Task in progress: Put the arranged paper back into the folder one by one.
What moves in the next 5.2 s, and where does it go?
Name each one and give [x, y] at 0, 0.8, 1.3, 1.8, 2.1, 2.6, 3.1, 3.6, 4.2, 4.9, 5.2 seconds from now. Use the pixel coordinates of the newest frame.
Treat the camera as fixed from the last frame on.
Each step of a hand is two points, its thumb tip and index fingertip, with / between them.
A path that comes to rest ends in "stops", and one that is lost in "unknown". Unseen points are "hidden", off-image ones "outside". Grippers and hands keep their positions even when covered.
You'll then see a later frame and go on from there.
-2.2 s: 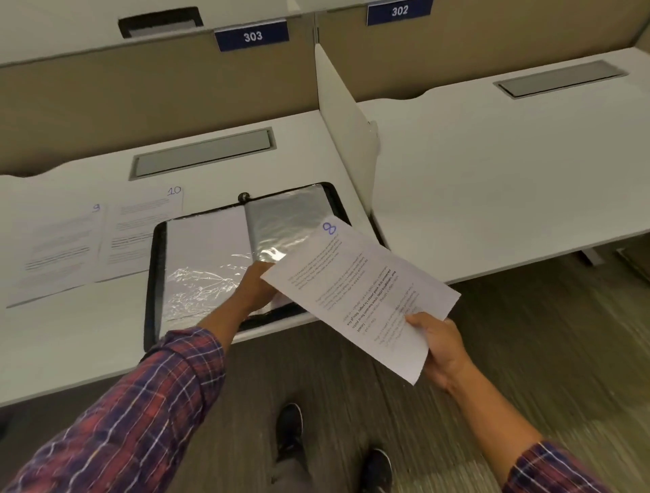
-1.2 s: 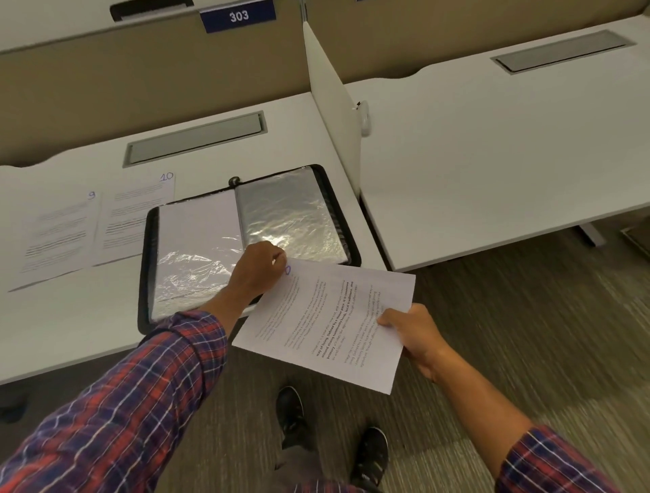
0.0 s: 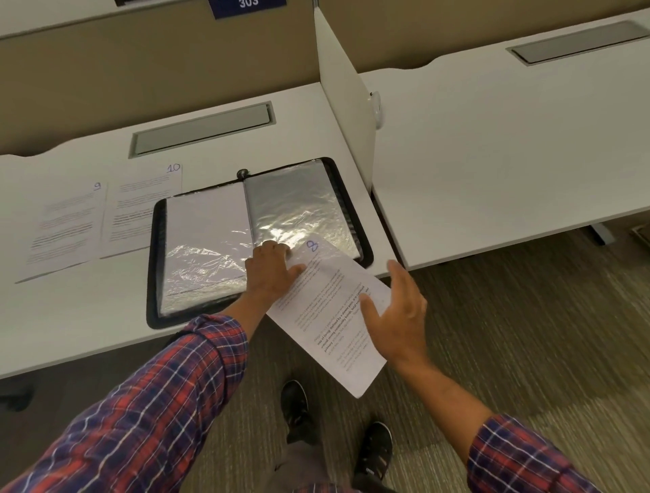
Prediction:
printed sheet numbered 8: [330, 315] [334, 307] [316, 302] [308, 294] [308, 294] [309, 293] [312, 295] [313, 296] [314, 290] [316, 288] [309, 272]
left hand: [305, 265]/[288, 255] [287, 252]/[280, 247] [280, 266]/[279, 263] [274, 263]/[275, 267] [282, 265]/[282, 267] [283, 262]/[283, 263] [292, 265]/[293, 262] [298, 264]/[298, 266] stops
right hand: [362, 295]/[390, 262] [292, 299]/[295, 263] [286, 276]/[298, 247] [268, 278]/[273, 246] [282, 269]/[288, 241] [283, 271]/[293, 244] [296, 273]/[312, 249] [351, 292]/[365, 291] [362, 284]/[357, 288] [336, 325]/[339, 315] [330, 312]/[334, 303]

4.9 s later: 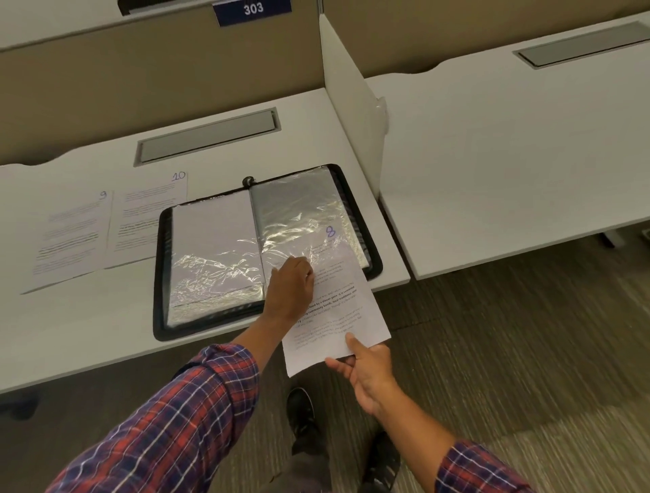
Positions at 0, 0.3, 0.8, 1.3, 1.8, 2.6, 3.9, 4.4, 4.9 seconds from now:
printed sheet numbered 8: [325, 299] [318, 282] [306, 248] [301, 233] [296, 217] [293, 219] [206, 246] [196, 245] [196, 245]
clear plastic folder sleeve: [308, 226] [307, 225] [306, 226] [304, 226] [301, 222] [297, 222] [205, 255] [195, 254] [195, 254]
left hand: [310, 272]/[309, 278] [309, 272]/[308, 278] [307, 272]/[307, 277] [303, 272]/[304, 276] [303, 266]/[305, 268] [308, 274]/[310, 272] [172, 271]/[166, 264] [187, 289]/[183, 265] [174, 300]/[177, 270]
right hand: [346, 337]/[349, 327] [339, 324]/[343, 315] [326, 288]/[330, 279] [322, 282]/[321, 278] [313, 259]/[308, 262] [340, 246]/[341, 253] [211, 280]/[231, 247] [203, 295]/[229, 269] [190, 300]/[222, 276]

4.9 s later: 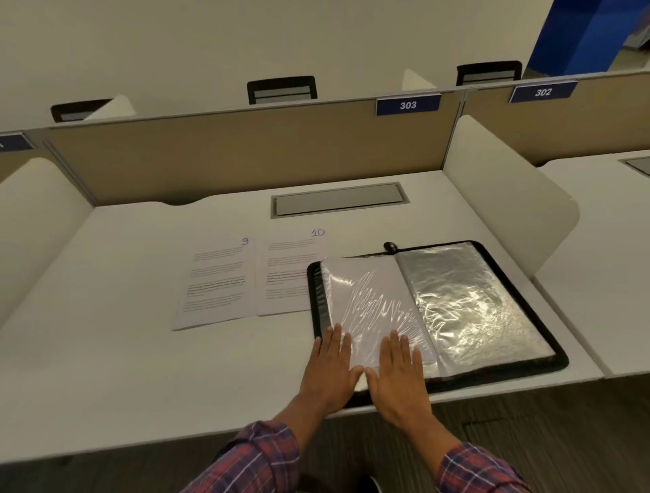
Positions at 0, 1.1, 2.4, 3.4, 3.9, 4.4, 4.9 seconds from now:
printed sheet numbered 9: [216, 282] [211, 279] [208, 258] [429, 328] [538, 314] [554, 313] [558, 351]
clear plastic folder sleeve: [469, 305] [469, 305] [469, 305] [469, 305] [432, 295] [434, 300] [429, 288]
left hand: [363, 365]/[347, 330] [186, 304]/[177, 294] [180, 275]/[181, 264] [400, 346]/[400, 330] [485, 363]/[478, 346] [480, 351]/[475, 358] [478, 345]/[479, 349]
right hand: [368, 366]/[389, 343] [196, 328]/[227, 305] [230, 295]/[251, 304] [464, 387]/[472, 377] [572, 360]/[581, 355] [596, 360]/[600, 352] [643, 404]/[638, 387]

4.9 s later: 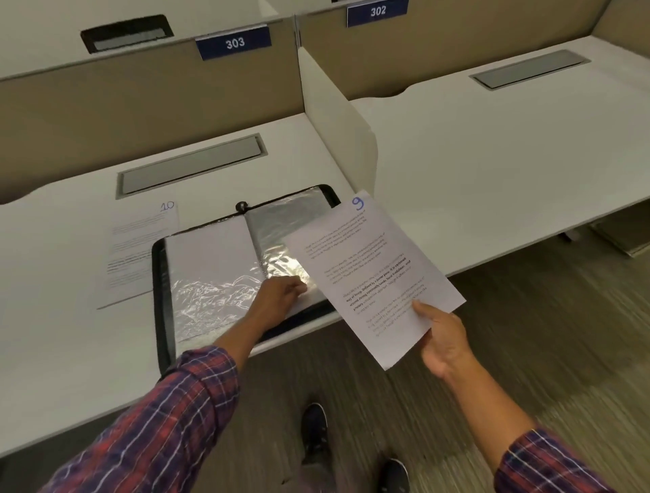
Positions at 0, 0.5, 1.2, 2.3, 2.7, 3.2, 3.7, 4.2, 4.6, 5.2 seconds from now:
printed sheet numbered 9: [371, 276] [373, 346] [372, 357] [358, 342] [363, 337] [344, 332] [340, 324] [334, 323] [326, 321] [332, 321]
clear plastic folder sleeve: [289, 239] [300, 238] [298, 240] [298, 239] [304, 241] [309, 245] [313, 245] [312, 249] [309, 250] [301, 245]
left hand: [301, 288]/[305, 291] [305, 288]/[304, 291] [306, 290]/[310, 298] [323, 293]/[309, 283] [315, 289]/[307, 282] [300, 287]/[295, 285] [301, 290]/[299, 294] [313, 290]/[313, 288] [313, 291]/[313, 294] [318, 289]/[317, 293]
right hand: [411, 308]/[416, 294] [428, 350]/[424, 335] [429, 352]/[424, 337] [374, 328]/[377, 295] [321, 324]/[316, 299] [306, 317]/[313, 281] [289, 321]/[299, 281] [307, 309]/[310, 273] [320, 301]/[326, 280] [384, 335]/[381, 341]

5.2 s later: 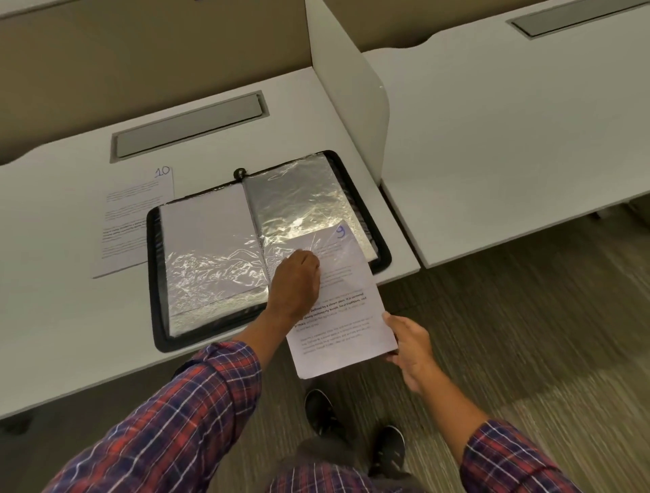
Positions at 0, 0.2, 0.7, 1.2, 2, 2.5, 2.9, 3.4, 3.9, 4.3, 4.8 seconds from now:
printed sheet numbered 9: [330, 300] [328, 299] [327, 290] [312, 248] [303, 219] [299, 218] [299, 217] [266, 193] [213, 237] [216, 248] [226, 246]
clear plastic folder sleeve: [305, 215] [305, 216] [305, 218] [309, 218] [310, 223] [309, 223] [307, 223] [272, 202] [220, 246] [227, 258] [243, 255]
left hand: [317, 266]/[315, 270] [316, 267]/[316, 272] [316, 264]/[315, 273] [316, 262]/[314, 269] [315, 267]/[315, 275] [311, 263]/[313, 268] [325, 271]/[323, 268] [272, 199]/[267, 204] [181, 248]/[183, 239] [177, 281]/[165, 277] [169, 291]/[160, 271]
right hand: [384, 318]/[382, 323] [387, 332]/[383, 330] [358, 334]/[357, 325] [342, 289]/[341, 278] [323, 263]/[317, 266] [354, 262]/[348, 263] [350, 243]/[350, 249] [263, 245]/[265, 234] [226, 250]/[242, 223] [210, 282]/[228, 244] [182, 289]/[211, 256]

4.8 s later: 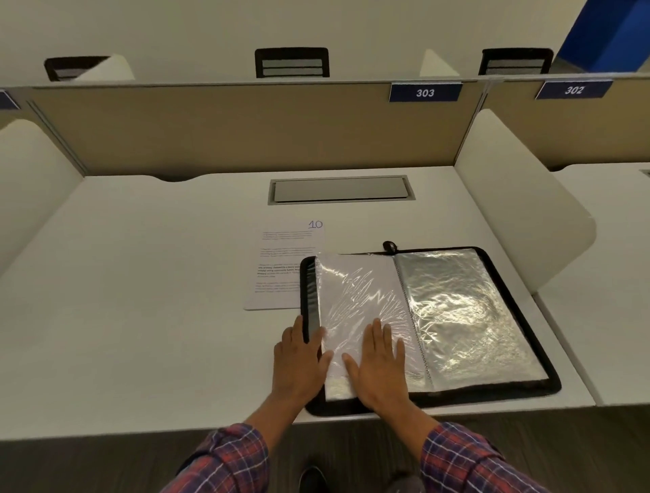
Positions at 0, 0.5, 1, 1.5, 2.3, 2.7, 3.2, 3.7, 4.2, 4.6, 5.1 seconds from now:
printed sheet numbered 10: [282, 264] [282, 264] [289, 261] [292, 259] [256, 216] [258, 225] [337, 268] [450, 330] [552, 387] [559, 438] [555, 488]
left hand: [330, 350]/[319, 325] [279, 306]/[256, 291] [268, 266]/[250, 272] [278, 238]/[263, 247] [227, 210]/[230, 206] [226, 230]/[229, 225] [307, 271]/[308, 264] [415, 320]/[419, 315] [485, 385]/[475, 368] [479, 382]/[485, 377] [472, 366]/[470, 367]
right hand: [346, 353]/[370, 325] [315, 311]/[330, 285] [286, 276]/[298, 256] [285, 272]/[295, 259] [296, 238]/[319, 233] [312, 260]/[312, 259] [371, 324]/[375, 311] [491, 376]/[497, 366] [615, 448]/[618, 433] outside/[634, 478] outside

